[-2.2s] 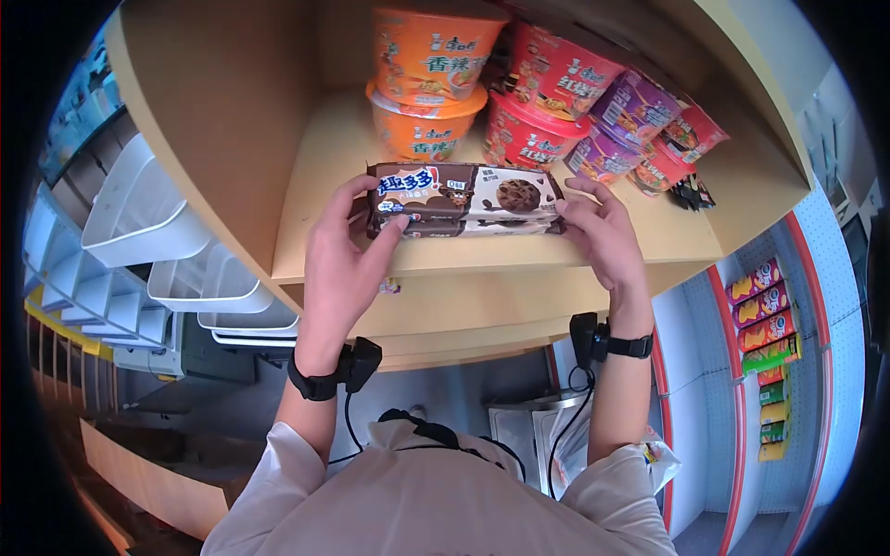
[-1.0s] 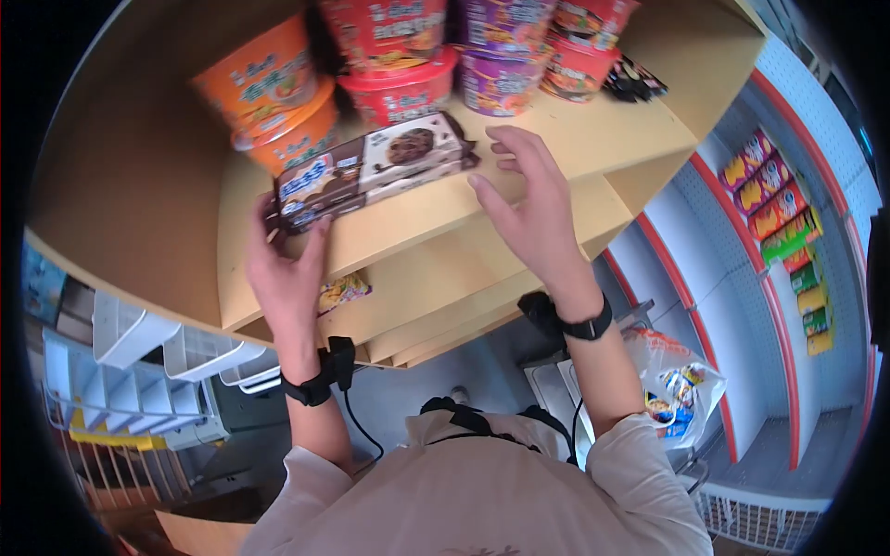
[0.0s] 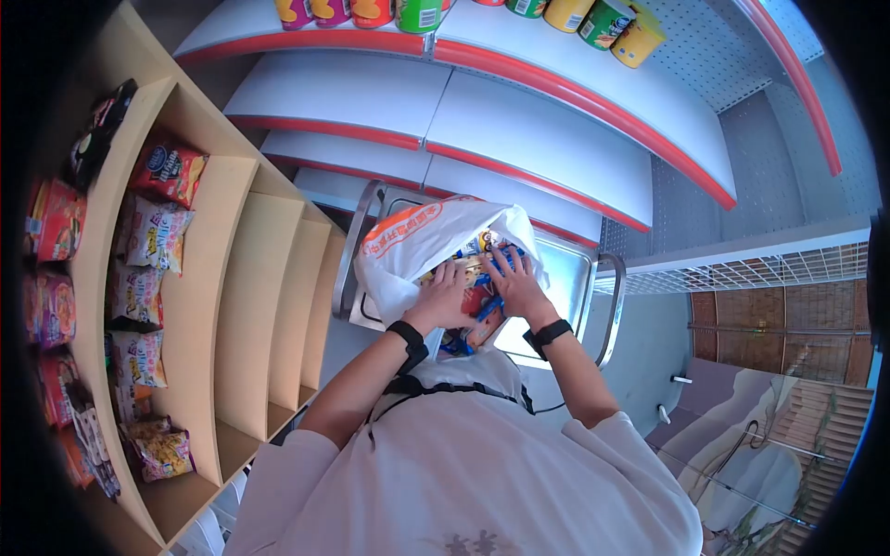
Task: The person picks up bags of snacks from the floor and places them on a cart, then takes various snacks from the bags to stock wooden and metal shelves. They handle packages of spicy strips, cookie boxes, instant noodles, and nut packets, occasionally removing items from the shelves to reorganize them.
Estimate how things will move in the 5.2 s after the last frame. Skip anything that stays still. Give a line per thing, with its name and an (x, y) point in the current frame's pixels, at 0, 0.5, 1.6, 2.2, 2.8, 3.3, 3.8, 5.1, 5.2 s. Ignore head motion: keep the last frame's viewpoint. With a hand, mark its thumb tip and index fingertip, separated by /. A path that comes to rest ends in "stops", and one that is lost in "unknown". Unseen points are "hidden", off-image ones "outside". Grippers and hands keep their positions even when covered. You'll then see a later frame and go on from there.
blue cookie pack with brown end: (506, 264) (480, 324) (183, 388) (145, 422) (155, 469) (155, 505) (147, 529) (54, 380) (50, 344)
blue cookie pack with cream end: (476, 267) (483, 272) (195, 422) (184, 474) (169, 490) (140, 474) (140, 523) (90, 324) (87, 289)
white plastic bag with orange print: (445, 264) (451, 264) (395, 349) stops
left hand: (473, 318)/(459, 265) (446, 285)/(445, 261) (221, 461)/(200, 429) (185, 496)/(165, 474) (190, 490)/(162, 488) (166, 515)/(152, 500) (154, 530)/(144, 519) (84, 407)/(65, 405) (73, 376)/(55, 371)
right hand: (502, 301)/(487, 252) (497, 323)/(489, 307) (181, 436)/(159, 398) (128, 468)/(113, 423) (157, 495)/(148, 460) (184, 506)/(129, 459) (161, 498)/(122, 498) (72, 302)/(39, 286) (78, 257)/(47, 243)

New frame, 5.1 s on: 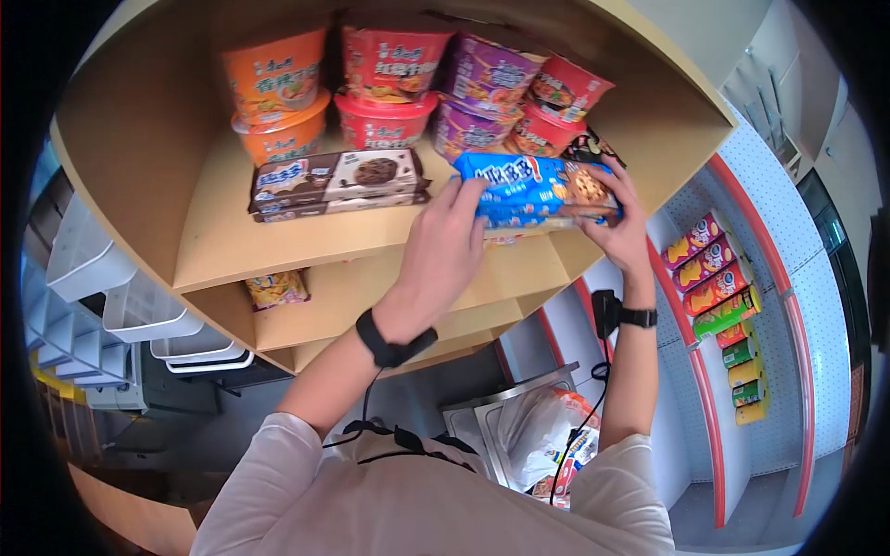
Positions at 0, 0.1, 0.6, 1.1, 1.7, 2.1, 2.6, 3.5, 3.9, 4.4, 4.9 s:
brown and white cookie packs: (337, 183) (337, 183) (337, 183) (336, 181) (433, 165) (541, 137) (534, 138) (485, 149) (318, 148) (326, 143) (331, 139)
blue cookie pack with brown end: (537, 188) (543, 175) (550, 161) (588, 177) (588, 177) (588, 177) (588, 177) (511, 202) (328, 202) (325, 195) (332, 189)
blue cookie pack with cream end: (535, 225) (535, 204) (525, 190) (526, 190) (526, 190) (526, 190) (526, 190) (483, 217) (328, 225) (333, 220) (339, 214)
left hand: (485, 223)/(484, 183) (493, 197)/(496, 163) (500, 217)/(503, 179) (281, 213)/(260, 172) (367, 210)/(351, 171) (514, 150)/(511, 122) (505, 159)/(505, 124) (436, 168)/(416, 159) (231, 174)/(244, 175) (271, 228)/(242, 184) (279, 219)/(243, 173)
right hand: (582, 221)/(591, 171) (581, 205)/(589, 160) (571, 199)/(599, 163) (452, 236)/(458, 187) (528, 191)/(546, 150) (597, 165)/(604, 140) (584, 176)/(599, 140) (582, 176)/(555, 168) (415, 163)/(416, 161) (390, 195)/(413, 159) (395, 180)/(408, 160)

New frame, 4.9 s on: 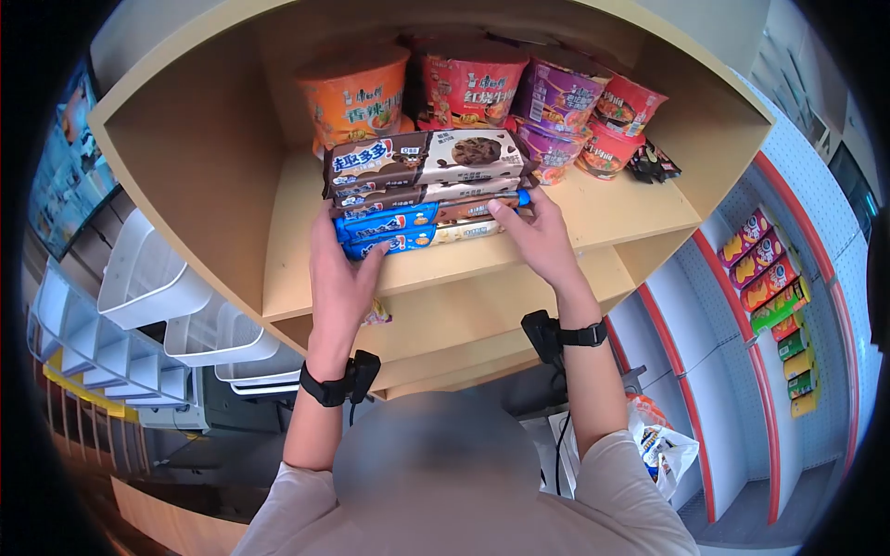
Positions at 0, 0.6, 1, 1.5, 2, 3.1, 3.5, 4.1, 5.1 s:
brown and white cookie packs: (423, 167) (424, 167) (426, 169) (425, 168) (429, 161) (542, 197) (542, 197) (542, 197) hidden
white plastic bag with orange print: (656, 445) (656, 445) (656, 445) (656, 445) (656, 445) (666, 446) (662, 452) (670, 445) (702, 420)
blue raccoon noodle snack packets: hidden hidden hidden hidden hidden (641, 452) (624, 455) (610, 449) (720, 423)
left hand: (380, 246)/(337, 202) (373, 237)/(338, 202) (378, 236)/(330, 198) (372, 207)/(329, 179) (384, 191)/(351, 158) (556, 458)/(564, 443) (649, 467)/(657, 448) (632, 441)/(605, 438) (715, 435)/(717, 407)
right hand: (494, 205)/(500, 184) (491, 219)/(501, 201) (518, 179)/(533, 146) (507, 178)/(526, 140) (503, 170)/(514, 137) (630, 493)/(631, 492) (622, 467)/(630, 465) (616, 458)/(621, 455) (711, 445)/(722, 427)

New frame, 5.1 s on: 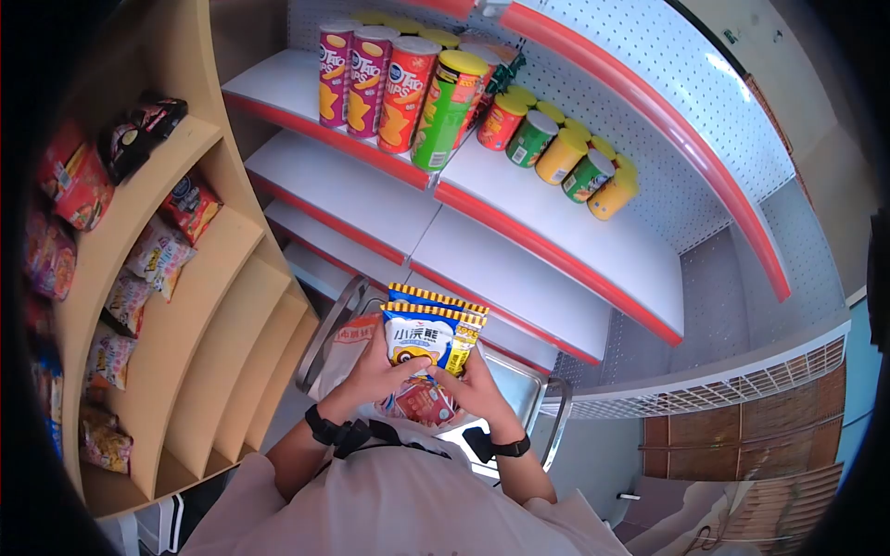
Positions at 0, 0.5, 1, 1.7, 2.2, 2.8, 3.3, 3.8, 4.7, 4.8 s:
white plastic bag with orange print: (382, 368) (382, 368) (382, 368) (382, 368) (405, 364) (405, 366) (392, 372) stops
blue raccoon noodle snack packets: (431, 334) (499, 218) (499, 141) (497, 140) (497, 140) (497, 140) (497, 140) hidden hidden hidden
blue raccoon noodle snack packets: (422, 367) (422, 367) (422, 367) (422, 367) (435, 349) (426, 360) (442, 363) (496, 149) stops
left hand: (423, 361)/(406, 319) (357, 298)/(347, 268) (333, 319)/(333, 310) (383, 379)/(387, 364) (384, 355)/(381, 330) (349, 384)/(356, 374) (372, 377)/(378, 365) (350, 373)/(355, 361) (351, 369)/(354, 360) (358, 371)/(361, 359)
right hand: (431, 374)/(443, 333) (490, 248)/(511, 225) (499, 151)/(503, 140) (534, 203)/(549, 198) (461, 345)/(461, 319) (447, 367)/(437, 339) (458, 385)/(451, 353) (499, 167)/(502, 164) (509, 188)/(525, 166) (544, 194)/(565, 176)

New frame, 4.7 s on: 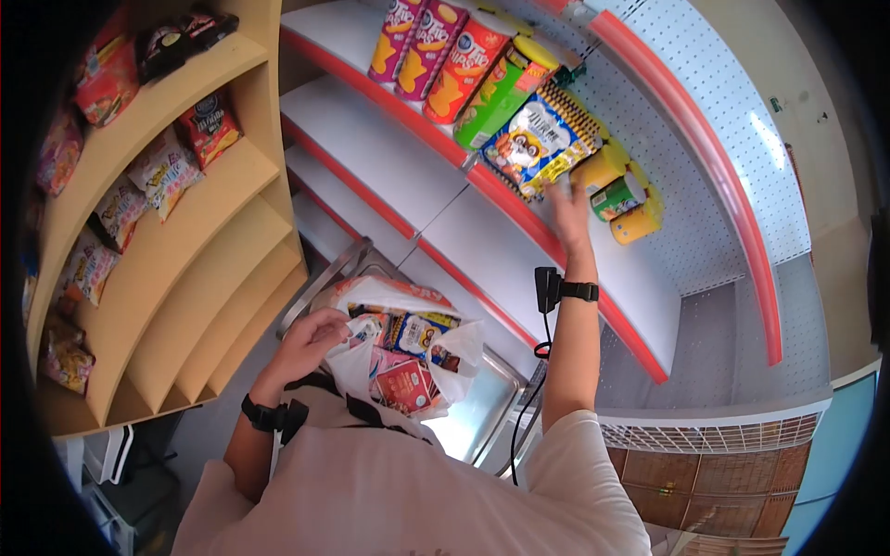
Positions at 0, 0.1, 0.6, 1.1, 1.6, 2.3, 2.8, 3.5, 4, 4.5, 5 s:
white plastic bag with orange print: (400, 345) (400, 345) (398, 342) (388, 340) (390, 339) (405, 327) (405, 327) (405, 327) (405, 327) (405, 327) (400, 343)
blue raccoon noodle snack packets: (419, 336) (419, 336) (418, 334) (405, 334) (410, 335) (461, 340) (466, 331) (606, 188) (600, 180) stops
left hand: (342, 333)/(347, 324) (349, 337)/(355, 325) (376, 330)/(385, 293) (381, 325)/(385, 285) (378, 339)/(374, 305) (445, 363)/(443, 320) (449, 354)/(445, 311) (406, 333)/(404, 297) (391, 335)/(390, 304) (385, 348)/(387, 332) (370, 346)/(358, 315)
right hand: (545, 188)/(563, 171) (580, 203)/(604, 190) (441, 336)/(451, 312) (420, 351)/(429, 327) (426, 355)/(425, 317) (462, 364)/(475, 339) (499, 344)/(506, 325) (609, 201)/(615, 193) (604, 188)/(601, 190) (615, 256)/(631, 248) (447, 322)/(459, 292)

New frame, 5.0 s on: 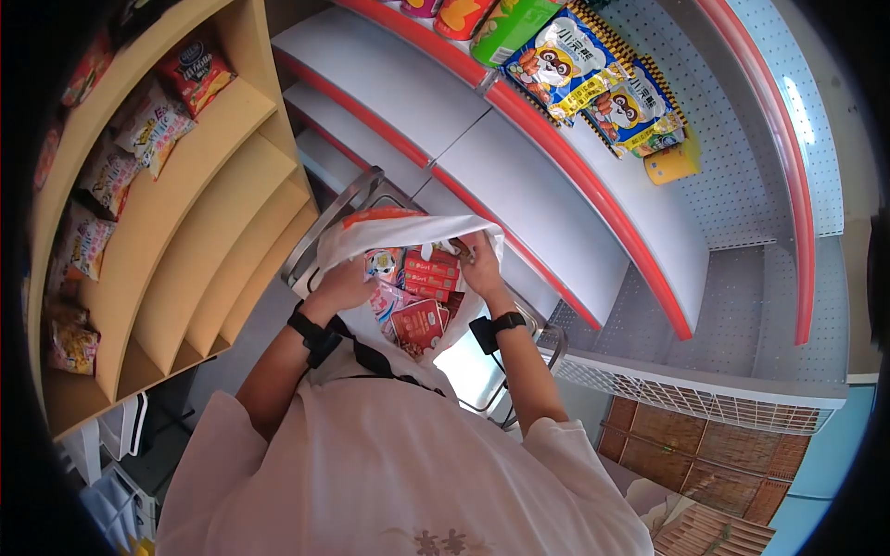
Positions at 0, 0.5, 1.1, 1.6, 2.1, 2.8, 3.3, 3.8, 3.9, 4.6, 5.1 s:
brown and yellow raccoon noodle snack packets: hidden hidden hidden hidden (439, 332) (448, 303) (436, 311) (451, 261) (467, 263) (500, 257) (663, 148)
left hand: (379, 285)/(366, 251) (381, 268)/(361, 215) (390, 285)/(379, 222) (375, 305)/(363, 258) (416, 269)/(439, 291) (436, 287)/(431, 225) (427, 300)/(417, 230) (399, 265)/(411, 222) (394, 264)/(408, 226) (483, 296)/(485, 259) (456, 234)/(452, 216)
right hand: (463, 257)/(477, 224) (415, 271)/(421, 260) (449, 260)/(452, 247) (447, 236)/(446, 231) (471, 359)/(465, 345) (492, 361)/(510, 280) (436, 328)/(458, 275) (489, 300)/(497, 280) (529, 281)/(529, 265) (522, 294)/(541, 248) (657, 168)/(675, 164)

